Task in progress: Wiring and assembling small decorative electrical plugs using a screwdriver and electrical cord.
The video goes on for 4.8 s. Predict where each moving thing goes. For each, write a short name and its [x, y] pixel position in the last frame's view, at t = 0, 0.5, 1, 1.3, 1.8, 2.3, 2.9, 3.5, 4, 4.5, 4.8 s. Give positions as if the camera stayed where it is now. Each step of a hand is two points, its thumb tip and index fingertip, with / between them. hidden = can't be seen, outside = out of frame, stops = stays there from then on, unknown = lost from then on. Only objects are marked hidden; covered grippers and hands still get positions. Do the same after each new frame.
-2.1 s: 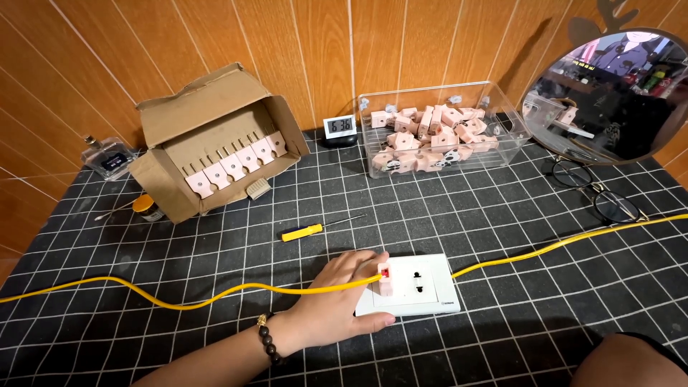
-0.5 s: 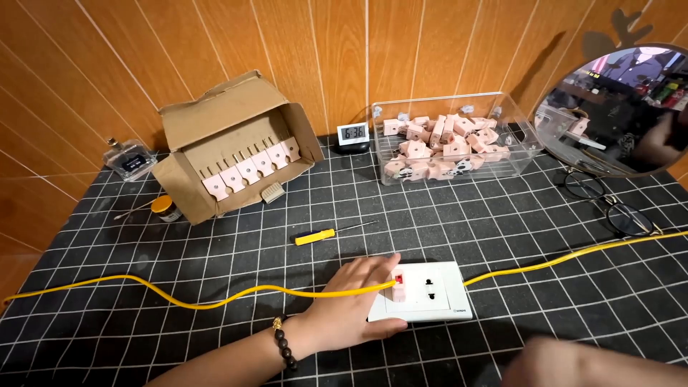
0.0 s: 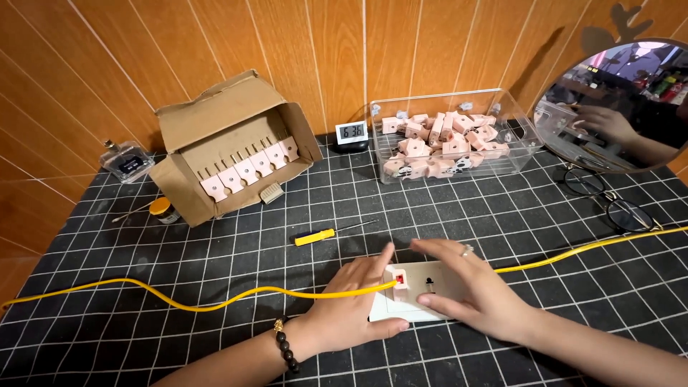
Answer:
pink plug with yellow cord: [400, 285] [407, 260] [437, 271] [446, 274] [440, 281] stops
left hand: [405, 325]/[392, 249] [404, 325]/[397, 274] [405, 325]/[399, 263] [406, 326]/[398, 262] [405, 325]/[399, 263] [404, 327]/[399, 265] [404, 327]/[403, 266] [404, 328]/[403, 258] [404, 328]/[402, 257] [404, 328]/[401, 255] [404, 330]/[402, 267]
right hand: [422, 301]/[414, 245] [398, 280]/[388, 261] [431, 283]/[420, 260] [442, 284]/[426, 264] [436, 298]/[419, 266] [430, 329]/[428, 251] [430, 321]/[423, 261] [431, 320]/[432, 243] [431, 321]/[428, 250] [431, 320]/[426, 254] [431, 319]/[420, 262]

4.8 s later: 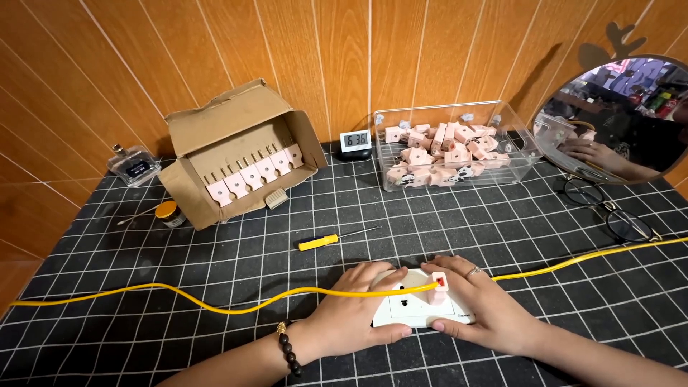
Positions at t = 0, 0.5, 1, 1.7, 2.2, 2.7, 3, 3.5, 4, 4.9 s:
right hand: [433, 323]/[423, 267] [433, 325]/[429, 255] [433, 325]/[436, 250] [434, 324]/[423, 268] [434, 326]/[427, 264] [434, 326]/[432, 254] [434, 325]/[426, 265] [434, 324]/[423, 267] [433, 324]/[423, 268] [433, 326]/[433, 254]

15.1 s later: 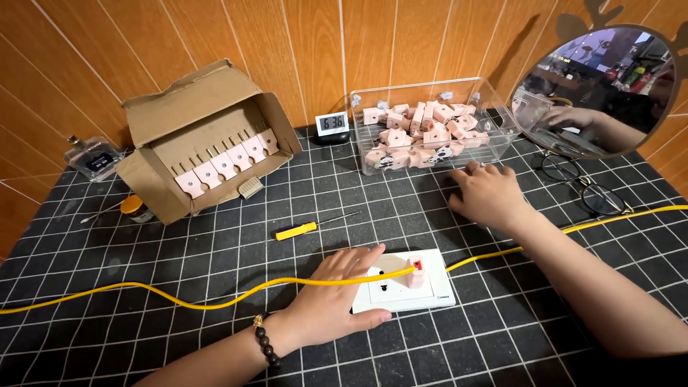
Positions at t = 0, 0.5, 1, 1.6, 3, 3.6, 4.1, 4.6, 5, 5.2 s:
pink plug with yellow cord: [415, 272] [415, 272] [415, 272] [415, 272] [415, 272] [415, 272] [418, 312] [377, 290] [377, 274] [380, 271]
left hand: [387, 316]/[383, 249] [386, 318]/[381, 249] [387, 319]/[381, 244] [388, 318]/[382, 250] [387, 319]/[380, 244] [388, 319]/[385, 258] [400, 362]/[427, 332] [381, 343]/[386, 296] [374, 303]/[390, 286] [379, 296]/[388, 288]
right hand: [451, 197]/[454, 175] [453, 208]/[463, 204] [447, 263]/[429, 188] [417, 327]/[410, 235] [412, 318]/[411, 235] [411, 319]/[411, 235] [413, 333]/[411, 263] [408, 331]/[412, 251] stops

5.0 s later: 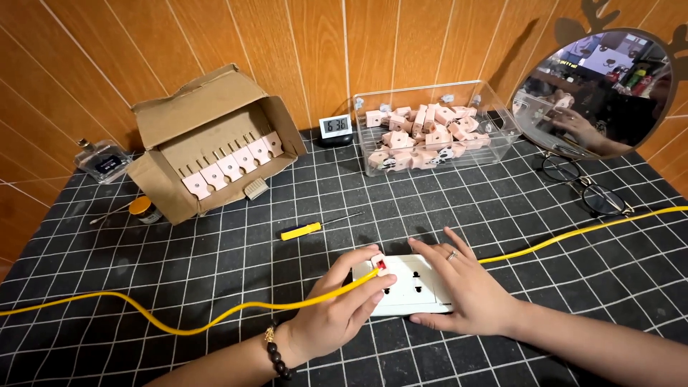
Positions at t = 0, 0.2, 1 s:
left hand: [378, 294]/[393, 278] [382, 289]/[391, 281] [382, 277]/[403, 271]

